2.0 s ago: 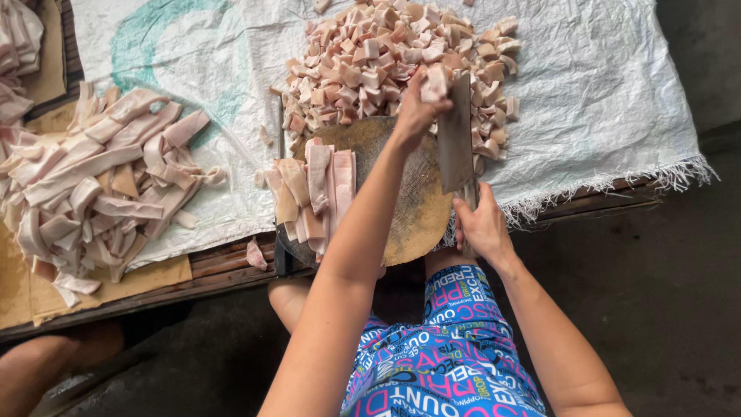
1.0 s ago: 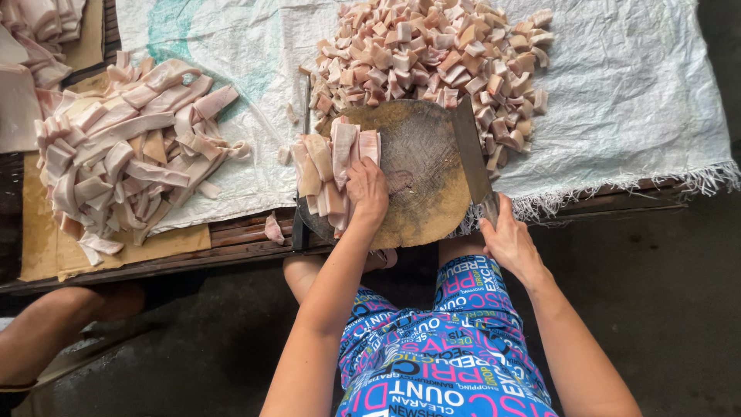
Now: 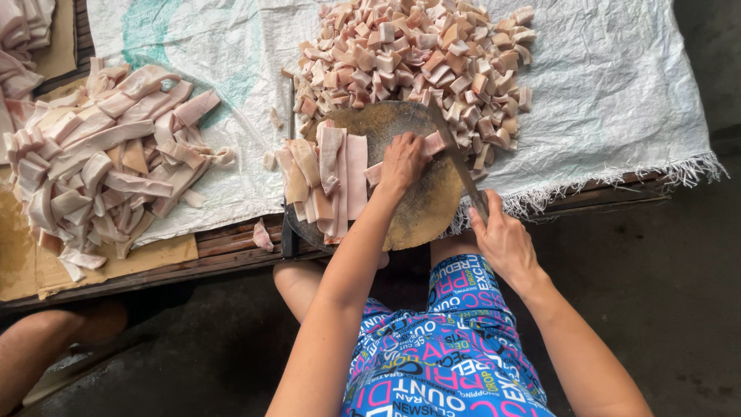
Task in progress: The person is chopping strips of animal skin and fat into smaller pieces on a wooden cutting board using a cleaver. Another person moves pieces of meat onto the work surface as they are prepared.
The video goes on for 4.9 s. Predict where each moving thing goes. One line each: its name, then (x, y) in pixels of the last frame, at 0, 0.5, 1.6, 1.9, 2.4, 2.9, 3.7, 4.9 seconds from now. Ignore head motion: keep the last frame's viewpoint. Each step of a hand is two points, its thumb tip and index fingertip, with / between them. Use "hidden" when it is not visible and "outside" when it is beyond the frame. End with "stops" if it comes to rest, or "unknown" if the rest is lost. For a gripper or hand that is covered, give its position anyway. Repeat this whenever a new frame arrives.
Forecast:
metal cleaver: (453, 153) (441, 161) (422, 165) (410, 136) (411, 126) (424, 179) (413, 130) (397, 135)
pink strip of skin and fat: (405, 159) (396, 160) stops
left hand: (429, 158)/(422, 138) (419, 150)/(423, 144) (405, 154)/(409, 150) (407, 162)/(411, 152) (393, 178)/(391, 160) (398, 160)/(404, 153) (379, 183)/(373, 148) (400, 165)/(406, 156)
right hand: (472, 211)/(485, 194) (462, 214)/(478, 191) (444, 216)/(457, 195) (430, 182)/(442, 158) (437, 184)/(449, 161) (450, 236)/(463, 212) (436, 184)/(447, 162) (424, 186)/(434, 158)

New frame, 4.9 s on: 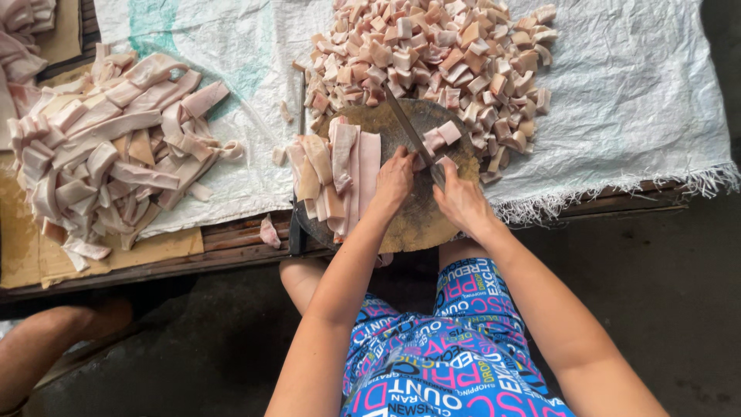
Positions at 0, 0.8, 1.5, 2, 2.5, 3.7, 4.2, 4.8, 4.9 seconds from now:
metal cleaver: (411, 133) (424, 177) (402, 118) (474, 119) (477, 124) (479, 128) (475, 151) (462, 167) (458, 177)
wide pink strip of skin and fat: (369, 173) (369, 173) (369, 173) (369, 173) (369, 173) (371, 163) (391, 166) (409, 169) (411, 168)
handful of fat cubes: (439, 139) (439, 139) (439, 139) (432, 150) (442, 108) hidden hidden hidden hidden
left hand: (411, 163)/(418, 153) (405, 163)/(406, 159) (412, 174)/(407, 159) (429, 175)/(409, 136) (452, 129)/(435, 91) (373, 173)/(363, 160) (382, 160)/(384, 159) (433, 162)/(429, 146) (432, 161)/(430, 142)
right hand: (436, 186)/(447, 158) (447, 235)/(461, 213) (420, 167)/(430, 146) (482, 172)/(485, 168) (479, 186)/(493, 168) (482, 189)/(493, 171) (486, 210)/(498, 192) (483, 224)/(493, 203) (480, 233)/(493, 210)

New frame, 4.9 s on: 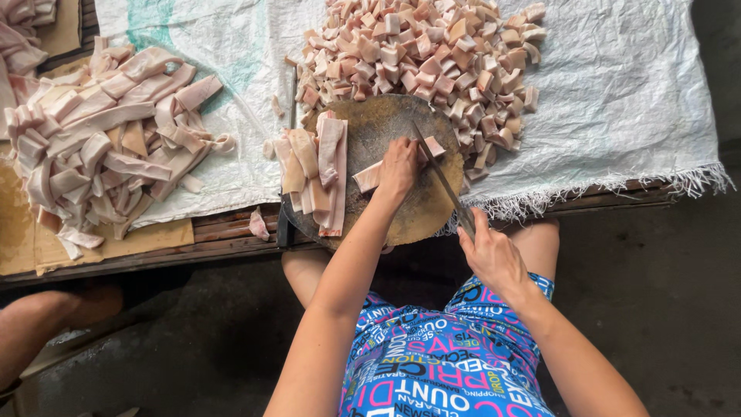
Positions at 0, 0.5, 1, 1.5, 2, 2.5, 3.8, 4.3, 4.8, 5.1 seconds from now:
metal cleaver: (440, 175) (431, 154) (417, 115) (421, 175) (410, 146) (404, 133) (415, 135) (428, 158) (420, 182) (420, 183)
wide pink strip of skin and fat: (395, 166) (389, 165) (390, 166) (383, 170) (383, 170) (389, 168) (378, 176) (394, 162) (388, 166) (385, 168)
left hand: (419, 160)/(417, 142) (414, 152)/(418, 149) (415, 173)/(407, 139) (409, 168)/(406, 152) (404, 167)/(406, 158) (396, 181)/(389, 157) (386, 198)/(378, 165) (399, 172)/(399, 151) (397, 163)/(400, 157) (370, 177)/(374, 145)
right hand: (461, 230)/(474, 207) (448, 206)/(464, 187) (437, 166)/(451, 144) (444, 230)/(456, 208) (431, 200)/(446, 182) (431, 189)/(442, 171) (438, 179)/(442, 176) (449, 213)/(462, 190) (441, 241)/(450, 220) (435, 245)/(447, 224)

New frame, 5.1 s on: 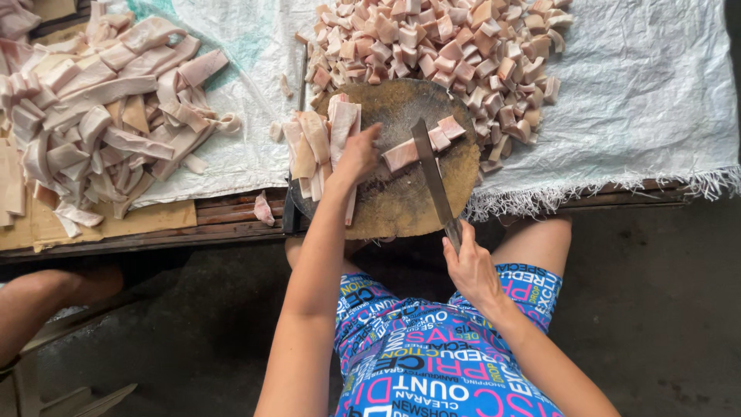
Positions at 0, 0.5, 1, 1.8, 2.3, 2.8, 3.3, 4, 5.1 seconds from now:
metal cleaver: (433, 175) (444, 160) (423, 171) (419, 136) (421, 167) (396, 120) (470, 115) (483, 116) (474, 151)
pale strip of skin and fat: (342, 131) (342, 131) (342, 131) (342, 131) (342, 131) (342, 131) (342, 131) (342, 131) (378, 137)
handful of fat cubes: (443, 136) (443, 136) (443, 136) (443, 136) (443, 136) (443, 136) (435, 152) (448, 66) hidden
left hand: (379, 165)/(385, 132) (408, 167)/(408, 142) (408, 157)/(409, 152) (402, 172)/(395, 144) (401, 159)/(401, 149) (406, 166)/(404, 150) (405, 172)/(399, 148) (455, 90)/(434, 48) (385, 135)/(376, 120)
right hand: (446, 239)/(459, 218) (460, 222)/(473, 202) (444, 230)/(459, 210) (441, 196)/(453, 172) (445, 224)/(457, 201) (420, 175)/(433, 151) (481, 180)/(483, 170) (479, 179)/(486, 165) (483, 210)/(496, 192)

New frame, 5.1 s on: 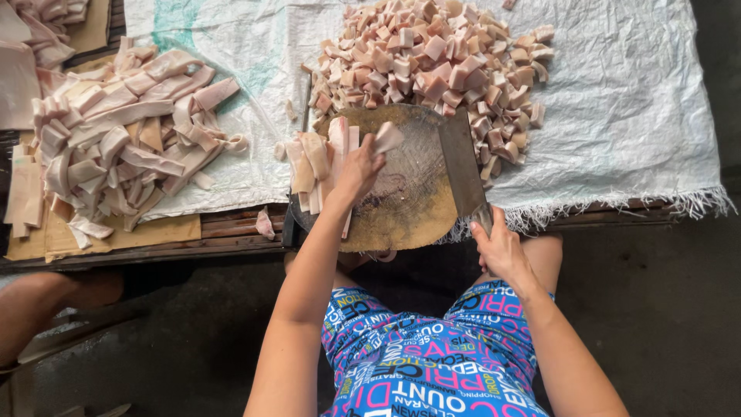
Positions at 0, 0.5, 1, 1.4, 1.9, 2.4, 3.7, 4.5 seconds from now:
metal cleaver: (463, 167) (457, 168) (440, 182) (424, 147) (418, 157) (421, 166) (437, 189) (420, 192)
pale strip of skin and fat: (373, 154) (409, 169) (402, 171) (402, 171) (402, 172) (401, 171) (402, 175) (391, 179)
left hand: (381, 153)/(372, 139) (424, 177)/(413, 145) (418, 166)/(418, 161) (419, 171)/(421, 160) (412, 178)/(407, 160) (408, 171)/(412, 168) (381, 159)/(384, 149) (397, 175)/(403, 169)
right hand: (472, 222)/(486, 206) (474, 230)/(487, 209) (466, 237)/(481, 213) (450, 199)/(462, 183) (446, 213)/(458, 191) (444, 221)/(455, 202) (461, 247)/(472, 226) (449, 245)/(460, 224)

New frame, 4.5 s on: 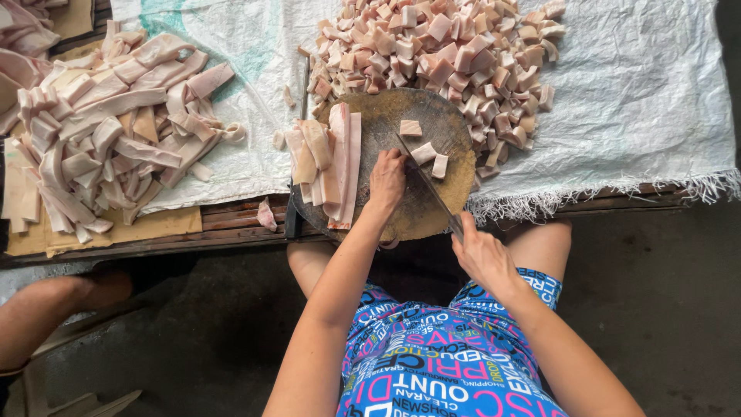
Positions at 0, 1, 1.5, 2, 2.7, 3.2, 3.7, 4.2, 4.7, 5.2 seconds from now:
metal cleaver: (426, 182) (471, 143) (473, 141) (469, 145) (466, 146) (466, 145) (466, 145) (461, 147) (451, 167) (438, 132)
long fat strip with reddish end: (352, 167) (352, 167) (352, 167) (351, 164) (349, 162) (357, 159) (401, 162) (397, 167) (392, 170) (388, 171)
left hand: (402, 164)/(408, 158) (446, 175)/(434, 144) (437, 139)/(434, 128) (369, 63)/(367, 36) (357, 149)/(338, 147) (360, 159)/(355, 152) (407, 155)/(391, 126) (426, 168)/(415, 132) (432, 156)/(429, 143) (432, 154)/(433, 142)
right hand: (456, 237)/(467, 214) (474, 205)/(490, 187) (477, 205)/(491, 189) (473, 207)/(490, 188) (471, 206)/(487, 188) (471, 206)/(487, 189) (472, 206)/(488, 188) (472, 205)/(487, 187) (471, 228)/(487, 206) (458, 190)/(472, 175)

